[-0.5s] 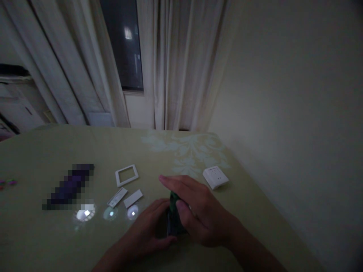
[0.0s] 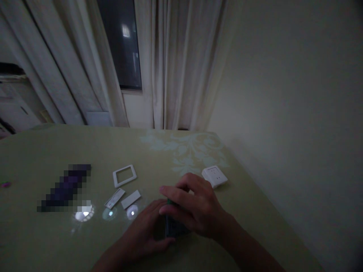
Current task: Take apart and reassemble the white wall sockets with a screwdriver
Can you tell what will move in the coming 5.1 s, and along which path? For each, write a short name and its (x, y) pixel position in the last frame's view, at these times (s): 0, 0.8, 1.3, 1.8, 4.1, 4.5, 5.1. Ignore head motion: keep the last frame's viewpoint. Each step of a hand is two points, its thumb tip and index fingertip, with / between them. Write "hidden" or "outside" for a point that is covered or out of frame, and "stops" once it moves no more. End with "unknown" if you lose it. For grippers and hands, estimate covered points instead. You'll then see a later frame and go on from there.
white socket back box: hidden hidden hidden hidden (167, 231) (167, 236) (180, 227)
right hand: (167, 210)/(158, 188) (173, 207)/(158, 187) (171, 210)/(157, 189) (170, 207)/(157, 182) (167, 208)/(161, 187) (162, 212)/(158, 191) (165, 218)/(164, 199)

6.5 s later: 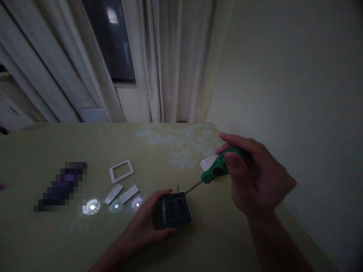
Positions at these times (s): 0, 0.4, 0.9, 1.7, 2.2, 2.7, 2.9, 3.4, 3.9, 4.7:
green-handled screwdriver: (211, 174) (205, 175) (174, 184) (169, 190) (166, 194) (160, 197) (161, 205) (171, 192) (170, 199) (169, 198)
dark square socket module: (176, 210) (178, 212) (179, 214) (174, 222) (175, 218) (174, 218) (175, 220) (176, 218) (176, 216) (175, 220)
white socket back box: (190, 212) (191, 212) (192, 217) (177, 223) (168, 226) (168, 227) (174, 228) (179, 227) stops
left hand: (172, 229)/(171, 193) (175, 235)/(171, 194) (172, 230)/(171, 194) (173, 228)/(176, 199) (173, 230)/(175, 200) (173, 228)/(175, 200) (173, 228)/(175, 198) (173, 229)/(175, 200) (173, 230)/(173, 195) (173, 230)/(175, 198)
right hand: (225, 153)/(223, 138) (215, 159)/(213, 142) (166, 188)/(163, 172) (159, 212)/(150, 193) (164, 199)/(151, 176) (160, 207)/(150, 193) (160, 212)/(149, 196) (167, 212)/(149, 203) (177, 206)/(150, 184) (164, 211)/(150, 180)

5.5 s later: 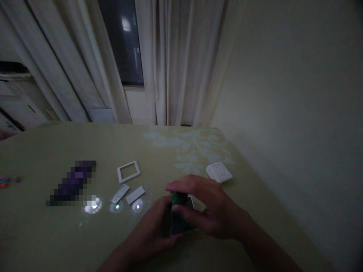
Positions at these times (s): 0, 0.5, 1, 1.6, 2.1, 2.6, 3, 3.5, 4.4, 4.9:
green-handled screwdriver: (178, 199) (176, 203) (174, 206) (173, 205) (178, 205) (193, 195) (202, 190) (206, 203) stops
dark square socket module: (180, 223) (178, 228) (178, 225) (177, 224) (179, 226) (179, 222) (184, 214) (184, 214) (177, 204) (179, 200)
white socket back box: (183, 232) (179, 234) (179, 234) (179, 234) (180, 233) (174, 230) (188, 229) (186, 229) (169, 207) (173, 192)
left hand: (178, 236)/(179, 202) (178, 236)/(181, 205) (177, 234)/(180, 204) (178, 235)/(179, 213) (179, 235)/(181, 205) (178, 232)/(180, 207) (178, 235)/(177, 201) (175, 231)/(179, 199) (170, 221)/(167, 193) (158, 219)/(175, 211)
right hand: (176, 211)/(166, 191) (173, 218)/(158, 196) (174, 214)/(159, 195) (173, 214)/(157, 197) (171, 217)/(161, 191) (166, 212)/(159, 199) (212, 174)/(213, 157) (194, 189)/(194, 183) (172, 243)/(176, 191) (174, 226)/(179, 184)

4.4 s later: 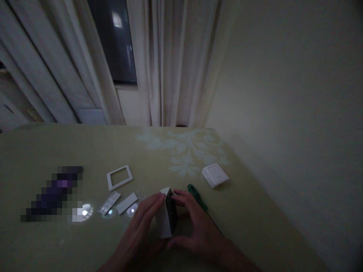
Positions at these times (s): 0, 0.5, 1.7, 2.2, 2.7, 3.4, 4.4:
green-handled screwdriver: (202, 205) (202, 205) (197, 194) (213, 195) (202, 204) (198, 206) (175, 217)
dark square socket module: (172, 211) (175, 206) (173, 217) (180, 236) (184, 234) (185, 233) (179, 234)
white socket back box: (164, 215) (168, 198) (159, 225) (181, 258) (187, 253) (189, 254) (171, 245)
left hand: (165, 230)/(161, 200) (152, 229)/(170, 220) (165, 234)/(165, 199) (166, 257)/(177, 211) (173, 253)/(177, 211) (176, 255)/(180, 212) (181, 245)/(180, 210)
right hand: (167, 256)/(171, 197) (169, 235)/(174, 189) (192, 194)/(192, 184) (207, 185)/(207, 168) (201, 206)/(211, 178) (197, 214)/(210, 186) (181, 225)/(158, 205)

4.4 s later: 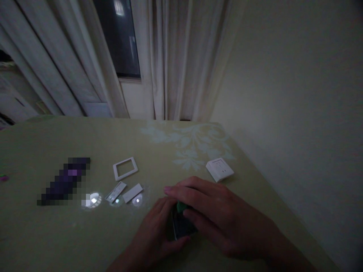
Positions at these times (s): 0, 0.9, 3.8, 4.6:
green-handled screwdriver: (181, 207) (179, 201) (182, 196) (201, 182)
dark square socket module: (183, 224) (188, 215) (180, 226) (187, 219)
white socket back box: (175, 233) (191, 237) hidden (198, 230)
left hand: (184, 234)/(184, 202) (184, 230)/(185, 201) (183, 234)/(183, 208) (175, 219)/(179, 220)
right hand: (187, 216)/(164, 195) (175, 209)/(172, 208) (182, 207)/(165, 180) (201, 189)/(198, 149)

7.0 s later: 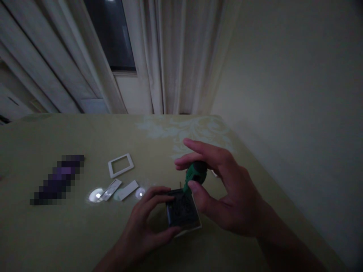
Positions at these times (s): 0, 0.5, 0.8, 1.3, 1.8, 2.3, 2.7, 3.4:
green-handled screwdriver: (193, 178) (236, 173) hidden hidden hidden hidden hidden (178, 203)
dark square socket module: (182, 209) (178, 199) (183, 210) (184, 213) stops
white socket back box: (189, 229) (189, 229) (189, 230) (188, 232) (186, 234) (186, 234) (186, 233) (173, 220)
left hand: (177, 225)/(174, 201) (170, 215)/(166, 193) (180, 231)/(175, 202) (182, 237)/(179, 207) (178, 237)/(179, 207) (179, 238)/(180, 208) (180, 238)/(180, 211) (180, 235)/(180, 199)
right hand: (194, 185)/(187, 142) (220, 172)/(212, 138) (190, 241)/(182, 184) (192, 236)/(185, 199) (194, 237)/(184, 199) (195, 237)/(186, 200) (196, 236)/(185, 200) (194, 180)/(187, 193)

